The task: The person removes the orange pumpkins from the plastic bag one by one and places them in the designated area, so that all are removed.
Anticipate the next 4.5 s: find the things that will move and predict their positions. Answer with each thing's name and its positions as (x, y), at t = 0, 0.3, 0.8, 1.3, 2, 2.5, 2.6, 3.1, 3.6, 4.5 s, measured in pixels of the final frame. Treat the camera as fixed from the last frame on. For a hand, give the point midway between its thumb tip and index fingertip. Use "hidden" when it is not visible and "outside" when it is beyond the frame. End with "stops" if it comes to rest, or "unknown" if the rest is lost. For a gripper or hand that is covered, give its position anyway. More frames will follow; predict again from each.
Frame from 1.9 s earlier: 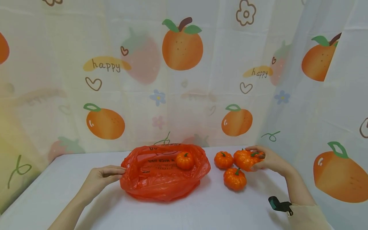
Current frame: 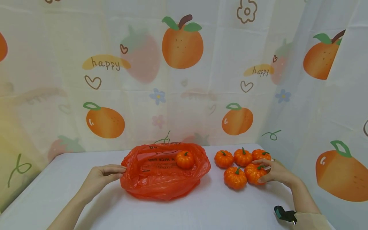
right hand: (251, 171) (250, 171) (251, 165) (248, 156) (231, 142) (218, 136) (214, 134) (196, 130) (180, 134) (174, 148)

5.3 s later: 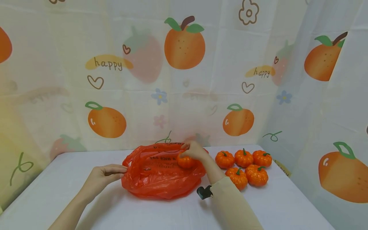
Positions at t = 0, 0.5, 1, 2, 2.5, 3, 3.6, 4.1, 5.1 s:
small orange pumpkin: (186, 160) (183, 160) (182, 160) (179, 159) (178, 153) (183, 147) (194, 142) (209, 139) (241, 146)
right hand: (177, 152) (177, 157) (176, 158) (174, 157) (174, 152) (178, 146) (190, 140) (205, 138) (237, 145)

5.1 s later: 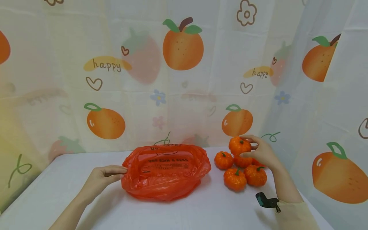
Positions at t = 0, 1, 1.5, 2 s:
small orange pumpkin: (240, 146) (269, 158) (276, 165) (276, 172)
right hand: (236, 145) (265, 155) (273, 162) (273, 168)

